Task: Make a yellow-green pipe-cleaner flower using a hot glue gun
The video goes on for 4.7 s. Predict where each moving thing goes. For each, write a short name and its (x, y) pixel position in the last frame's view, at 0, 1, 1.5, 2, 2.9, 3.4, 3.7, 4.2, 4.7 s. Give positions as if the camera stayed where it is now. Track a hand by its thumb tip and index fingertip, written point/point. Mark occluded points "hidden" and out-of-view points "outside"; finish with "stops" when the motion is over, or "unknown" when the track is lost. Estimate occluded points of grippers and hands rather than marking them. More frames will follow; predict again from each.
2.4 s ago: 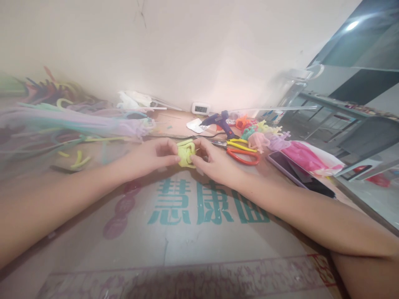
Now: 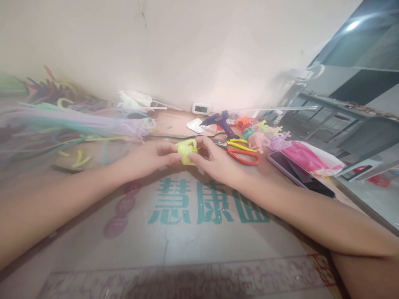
yellow-green pipe-cleaner flower: (187, 152) (186, 152) (187, 152) (187, 153) (187, 152) (186, 151) (184, 152) (174, 144) (173, 142)
left hand: (184, 156)/(178, 163) (184, 158)/(178, 164) (184, 158)/(178, 164) (185, 158)/(177, 164) (185, 158)/(177, 164) (182, 151)/(174, 150) (186, 162)/(188, 145) (182, 153)/(178, 133) (180, 148)/(174, 130)
right hand: (188, 155)/(190, 148) (189, 156)/(190, 149) (189, 156)/(190, 149) (189, 156)/(190, 149) (189, 156)/(190, 149) (192, 157)/(189, 145) (191, 157)/(187, 148) (199, 152)/(197, 139) (200, 158)/(193, 141)

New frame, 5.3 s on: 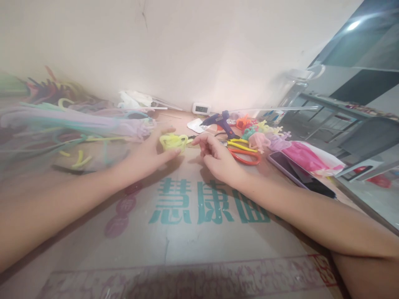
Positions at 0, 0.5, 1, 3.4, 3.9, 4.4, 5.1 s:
yellow-green pipe-cleaner flower: (174, 142) (174, 141) (175, 142) (167, 135) stops
dark blue hot glue gun: (219, 120) (219, 120) (219, 120) (205, 144) stops
left hand: (180, 149)/(174, 129) (178, 144)/(174, 129) (177, 142)/(175, 129) (167, 129)/(167, 123) (167, 129)/(167, 124) (170, 132)/(170, 126) unknown
right hand: (207, 160)/(193, 146) (231, 128)/(234, 118) (220, 134)/(221, 123) (196, 150)/(198, 153) (196, 150)/(195, 148) (196, 149)/(194, 145) (197, 149)/(199, 148)

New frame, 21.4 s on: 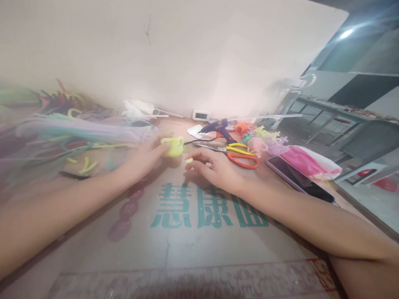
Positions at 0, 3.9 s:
small yellow-green pipe-cleaner piece: (189, 161) (197, 150)
right hand: (191, 162)/(186, 163) (194, 154)/(195, 157)

